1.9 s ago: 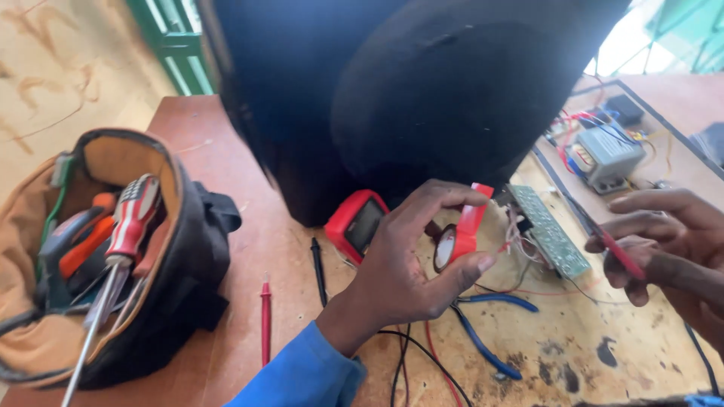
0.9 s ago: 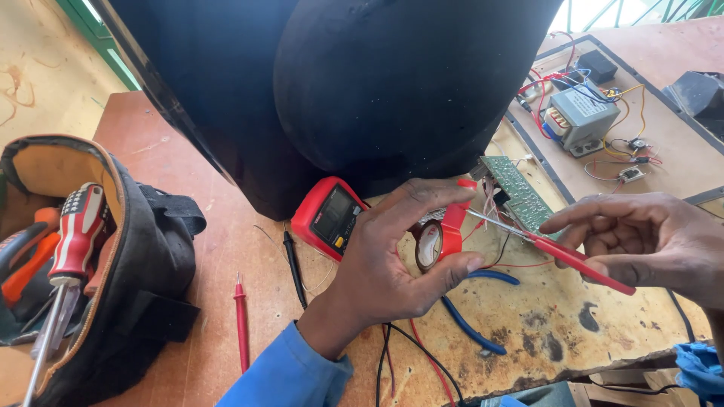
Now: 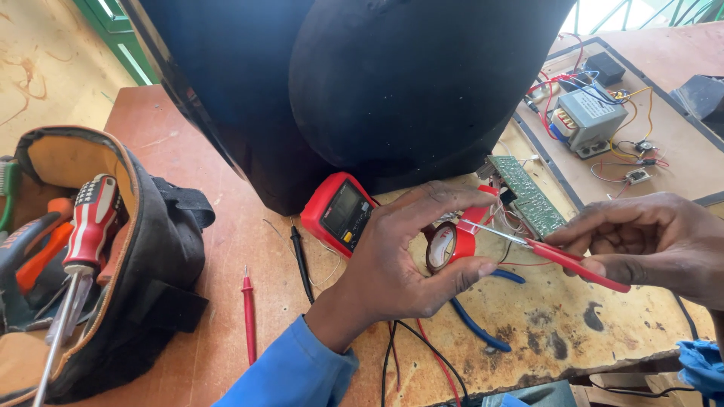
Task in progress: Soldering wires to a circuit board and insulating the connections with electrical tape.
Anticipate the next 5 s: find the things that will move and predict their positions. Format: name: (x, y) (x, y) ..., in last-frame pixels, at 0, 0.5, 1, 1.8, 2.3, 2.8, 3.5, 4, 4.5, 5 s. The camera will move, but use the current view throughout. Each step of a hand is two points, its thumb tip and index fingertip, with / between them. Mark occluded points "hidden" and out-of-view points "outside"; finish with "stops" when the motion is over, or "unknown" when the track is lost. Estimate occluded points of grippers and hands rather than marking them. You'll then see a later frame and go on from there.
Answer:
red-handled scissors: (541, 248) (527, 218) (50, 249) (54, 256) (54, 256) (54, 256) (54, 256) (54, 256) hidden hidden
roll of red electrical tape: (449, 245) (384, 205) hidden hidden (244, 229) (274, 240) (263, 231) (261, 247) stops
short strip of red tape: (481, 203) (407, 145) (319, 179) (255, 203) (240, 190) (225, 165) (238, 191) (478, 237) (557, 217) (526, 192)
left hand: (493, 264)/(493, 203) (426, 207)/(410, 138) (259, 190)/(257, 181) (257, 220)/(252, 194) (279, 217)/(232, 176) (304, 201)/(206, 140) (276, 236)/(221, 164) (479, 329)/(448, 205) (528, 264)/(533, 189) (505, 225)/(504, 223)
right hand: (580, 265)/(550, 238) (561, 240)/(553, 215) (49, 270)/(81, 263) (273, 251)/(270, 223) (321, 294)/(319, 267) (379, 307)/(373, 283) (394, 311)/(388, 294) (500, 283)/(447, 241) (566, 235)/(555, 251) (509, 230)/(535, 201)

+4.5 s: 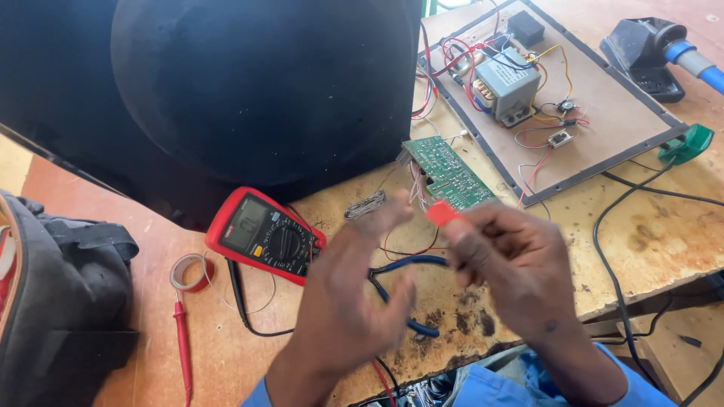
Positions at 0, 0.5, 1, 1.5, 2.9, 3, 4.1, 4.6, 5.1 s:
short strip of red tape: (443, 215) (435, 184) (454, 167) (479, 118) (447, 172) (448, 172) (439, 176) stops
thin white wires: (419, 187) (424, 198) (430, 211) (448, 198) (444, 208) (444, 208) (440, 206) (441, 205) hidden
left hand: (414, 269)/(402, 195) (418, 221)/(417, 218) (426, 201)/(429, 197) (435, 170)/(450, 167) (437, 173)/(449, 170) (438, 172)/(449, 170) (423, 166)/(436, 175) (424, 168)/(441, 171) (435, 177)/(438, 171)
right hand: (449, 234)/(448, 249) (425, 224)/(443, 193) (437, 205)/(462, 179) (460, 167)/(486, 133) (447, 170)/(451, 190) (446, 171)/(451, 191) (480, 178)/(485, 175) (438, 175)/(439, 167) (439, 172)/(440, 164)

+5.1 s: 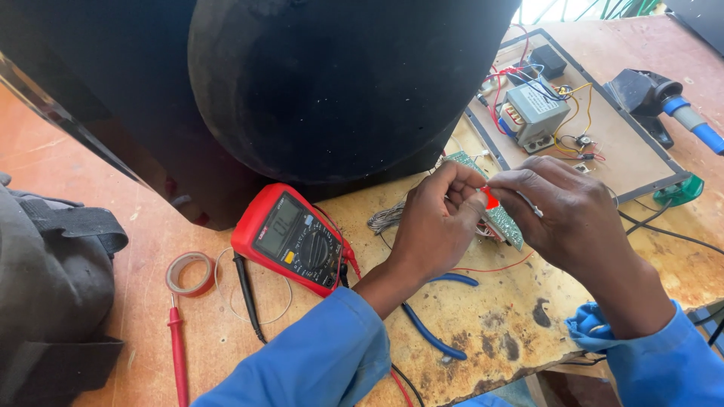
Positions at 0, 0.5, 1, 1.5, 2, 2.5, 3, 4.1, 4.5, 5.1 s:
short strip of red tape: (489, 198) (492, 197) (494, 189) (489, 179) (482, 184) (481, 190) (475, 185) (471, 180) (473, 181) (479, 181)
left hand: (483, 196)/(485, 191) (482, 197)/(485, 195) (484, 196)/(483, 202) (486, 194)/(481, 183) (481, 193)/(480, 193) (483, 196)/(484, 195) (477, 194)/(478, 192) (474, 186)/(476, 193) (464, 190)/(477, 187) (474, 187)/(473, 190)
right hand: (492, 193)/(490, 184) (501, 197)/(493, 185) (500, 195)/(516, 179) (496, 192)/(521, 178) (491, 202)/(492, 180) (488, 199)/(488, 193) (486, 193)/(489, 188) (490, 179)/(482, 193) (489, 183)/(484, 189) (489, 180)/(505, 202)

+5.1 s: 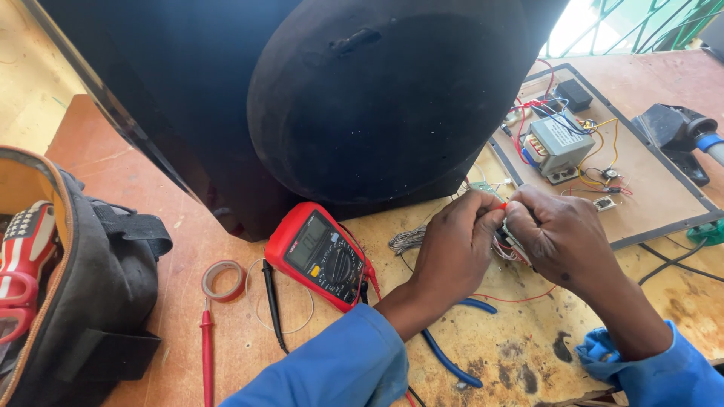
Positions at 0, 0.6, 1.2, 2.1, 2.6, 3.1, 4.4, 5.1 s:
short strip of red tape: (502, 207) (506, 210) hidden hidden hidden hidden (489, 194) (491, 196)
thin red wire: (519, 300) (521, 299) (519, 299) (518, 300) (519, 298) (513, 295) (497, 306) (529, 317)
thin white wires: (503, 246) hidden hidden (505, 250) hidden hidden (497, 232) (496, 235)
left hand: (498, 212)/(496, 216) (496, 215)/(499, 220) (503, 215)/(502, 218) (503, 222)/(504, 221) (504, 224)/(507, 223) (501, 227)/(505, 220) (488, 203)/(486, 206) (490, 206)/(489, 207)
right hand: (512, 207)/(528, 229) (518, 187)/(510, 223) (510, 204)/(516, 212) (506, 210)/(522, 224) (513, 212)/(515, 228) (502, 218)/(510, 225) (505, 308)/(511, 291) (557, 324)/(552, 332)

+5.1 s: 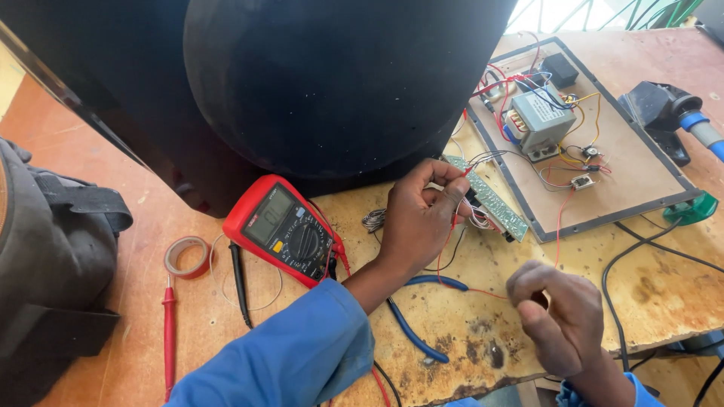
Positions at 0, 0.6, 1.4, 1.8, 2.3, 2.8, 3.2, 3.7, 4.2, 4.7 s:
short strip of red tape: (466, 172) (466, 172) (468, 176) (480, 198) (471, 244) (453, 238) (453, 236) (452, 226) (475, 199) (477, 193)
green circuit board: (486, 198) (486, 198) (486, 198) (486, 198) (488, 204) (493, 206) (497, 197) (494, 185) (508, 152) (515, 144)
thin red wire: (498, 295) (507, 297) (503, 294) (509, 298) (488, 298) (507, 303) (507, 299) (505, 300) (510, 285) (508, 274)
thin white wires: (469, 213) (473, 214) (478, 213) (487, 220) (467, 217) (465, 226) (468, 207) (466, 195) (492, 172) (492, 169)
left hand: (464, 182)/(464, 184) (465, 183)/(463, 185) (467, 184)/(466, 186) (473, 203)/(481, 200) (480, 220)/(459, 214) (467, 248)/(462, 206) (475, 258)/(467, 190) (467, 245)/(456, 181) (477, 218)/(486, 224) (510, 196)/(483, 197)
right hand: (524, 302)/(521, 310) (561, 370)/(550, 384) (529, 236)/(542, 221) (514, 171)/(491, 156) (580, 303)/(495, 270) (529, 358)/(486, 310) (481, 220)/(500, 157) (489, 209)/(498, 141) (534, 159)/(508, 121) (542, 164)/(515, 105)

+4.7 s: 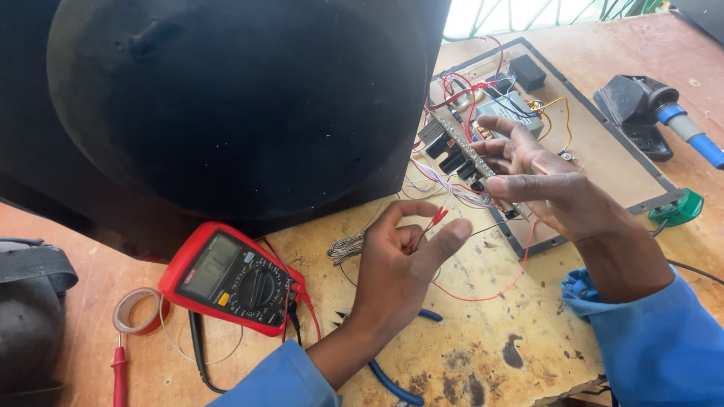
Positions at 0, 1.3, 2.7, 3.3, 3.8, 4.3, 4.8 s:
short strip of red tape: (438, 216) hidden (434, 251) stops
green circuit board: (473, 162) (479, 164) (465, 184) stops
thin red wire: (478, 300) (479, 302) (489, 322) stops
thin white wires: (452, 189) (439, 196) (426, 216) (423, 211) (425, 210) (433, 218) (427, 204)
left hand: (464, 223)/(442, 221) (454, 228)/(462, 216) (411, 220)/(412, 216) (421, 231)/(426, 239) (427, 218)/(429, 233) (428, 205)/(437, 203) (407, 191)/(422, 204)
right hand: (497, 185)/(474, 118) (475, 202)/(483, 116) (441, 241)/(429, 224) (439, 226)/(425, 231) (433, 262)/(431, 239) (442, 204)/(445, 219) (453, 194)/(461, 209)

